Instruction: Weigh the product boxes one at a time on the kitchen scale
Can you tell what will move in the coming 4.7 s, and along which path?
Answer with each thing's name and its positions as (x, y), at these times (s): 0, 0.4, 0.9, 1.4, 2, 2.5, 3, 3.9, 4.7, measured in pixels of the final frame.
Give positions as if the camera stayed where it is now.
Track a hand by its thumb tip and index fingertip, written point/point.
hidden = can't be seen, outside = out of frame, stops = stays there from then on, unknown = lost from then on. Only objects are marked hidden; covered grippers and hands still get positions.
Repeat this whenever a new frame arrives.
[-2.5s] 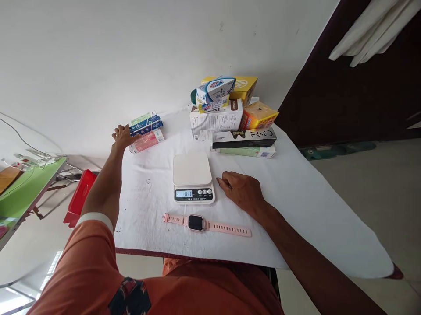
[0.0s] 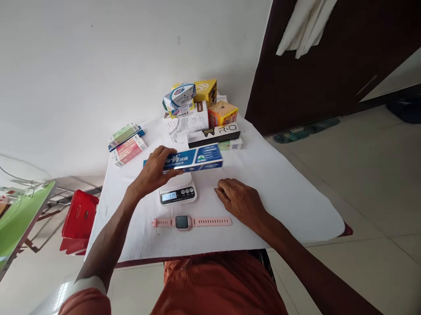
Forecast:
dark blue toothpaste box: (186, 160) (233, 153) (226, 156) stops
pink toothpaste box: (131, 153) (131, 153) (131, 153) (132, 151) (140, 160) (166, 171) (166, 172) (166, 172) (211, 146)
left hand: (181, 169)/(179, 155) (226, 159)/(226, 147) (168, 145)/(163, 136) (134, 158)/(123, 152) (137, 168)/(130, 167) (158, 183)/(149, 174) (157, 184)/(149, 175) (153, 182)/(142, 167) (204, 158)/(197, 141)
right hand: (219, 187)/(221, 194) (220, 187)/(221, 193) (218, 189)/(223, 196) (200, 184)/(207, 189) (202, 179)/(206, 185) (202, 179)/(203, 183) (198, 176)/(189, 172) (199, 172)/(199, 176) (201, 174)/(199, 178)

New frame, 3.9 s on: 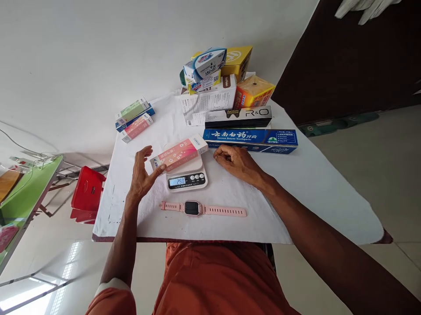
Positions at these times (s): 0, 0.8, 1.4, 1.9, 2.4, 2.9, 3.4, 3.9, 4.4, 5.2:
pink toothpaste box: (179, 154) (239, 127) (245, 129) stops
light green toothpaste box: (134, 111) (134, 111) (134, 111) (135, 110) (131, 102) (179, 151) (178, 154) (180, 151) (228, 107) (240, 106)
left hand: (164, 164)/(153, 147) (227, 142)/(219, 121) (156, 121)/(147, 109) (136, 116)/(126, 111) (133, 117)/(124, 109) (174, 163)/(170, 149) (153, 143)/(143, 119) (170, 163)/(169, 149) (217, 122)/(208, 105) (141, 135)/(133, 126)

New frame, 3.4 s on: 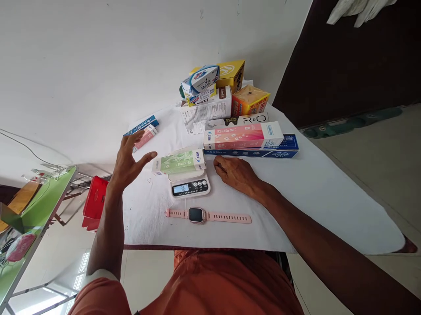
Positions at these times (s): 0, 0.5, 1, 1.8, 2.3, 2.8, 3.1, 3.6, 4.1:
light green toothpaste box: (179, 163) (182, 159) (224, 117) (236, 114) stops
pink toothpaste box: (144, 137) (144, 137) (144, 137) (144, 137) (147, 139) (171, 160) (186, 163) (182, 164) (185, 152)
left hand: (156, 154)/(146, 133) (173, 171)/(171, 158) (215, 132)/(206, 116) (147, 145)/(140, 138) (146, 148)/(138, 146) (161, 173)/(155, 162) (175, 175)/(170, 163) (175, 175)/(164, 150) (183, 166)/(176, 148)

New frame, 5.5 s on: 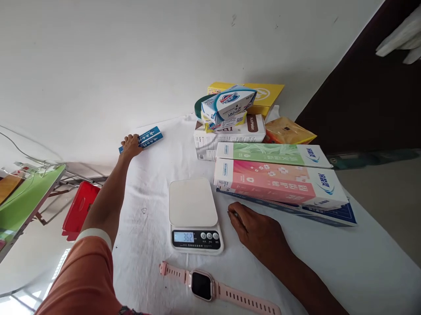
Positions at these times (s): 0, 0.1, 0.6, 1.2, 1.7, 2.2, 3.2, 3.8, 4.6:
pink toothpaste box: (276, 180) (276, 180) (276, 180) (276, 180) (276, 180) (276, 180) (276, 180) (276, 180) (297, 203)
blue toothpaste box: (143, 140) (143, 142) (157, 183) (190, 219) (181, 218) (180, 225) (290, 145) (274, 150) (274, 150)
left hand: (143, 150)/(140, 139) (142, 152)/(139, 141) (145, 193)/(147, 173) (174, 222)/(178, 193) (153, 211)/(136, 188) (163, 233)/(162, 209) (266, 164)/(253, 127) (246, 209)/(257, 180) (275, 223)/(267, 183)
right hand: (233, 211)/(233, 217) (233, 212)/(232, 218) (232, 213)/(229, 216) (232, 215)/(227, 213) (232, 215)/(227, 213) (232, 215)/(228, 213) (233, 216)/(227, 211) stops

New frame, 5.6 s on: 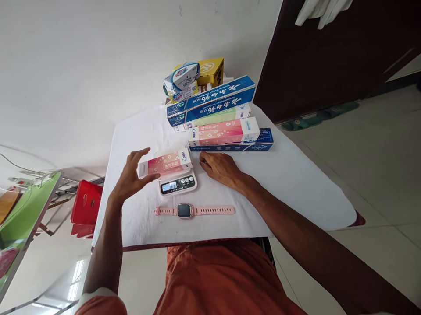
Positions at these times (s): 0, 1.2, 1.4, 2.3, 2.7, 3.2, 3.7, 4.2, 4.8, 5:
pink toothpaste box: (165, 164) (131, 142) (130, 135) (127, 134) stops
blue toothpaste box: (210, 101) (210, 101) (210, 101) (217, 96) (220, 92) (175, 160) (172, 161) (171, 162) (132, 148) (132, 143)
left hand: (159, 173)/(152, 149) (130, 147)/(127, 141) (130, 141)/(128, 134) (209, 112)/(202, 93) (208, 110)/(202, 94) (166, 170)/(163, 155) (164, 172)/(162, 152) (165, 170)/(160, 149) (128, 155)/(124, 148) (130, 150)/(127, 144)

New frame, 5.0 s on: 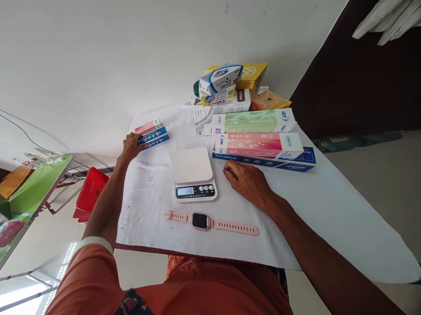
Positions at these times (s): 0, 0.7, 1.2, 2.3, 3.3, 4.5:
light green toothpaste box: (253, 122) (253, 122) (262, 118) (199, 169) (151, 124) (159, 113)
left hand: (147, 145)/(145, 138) (198, 128)/(196, 114) (252, 131)/(243, 112) (187, 177)/(182, 151) (148, 137)/(143, 124) (158, 116)/(154, 103)

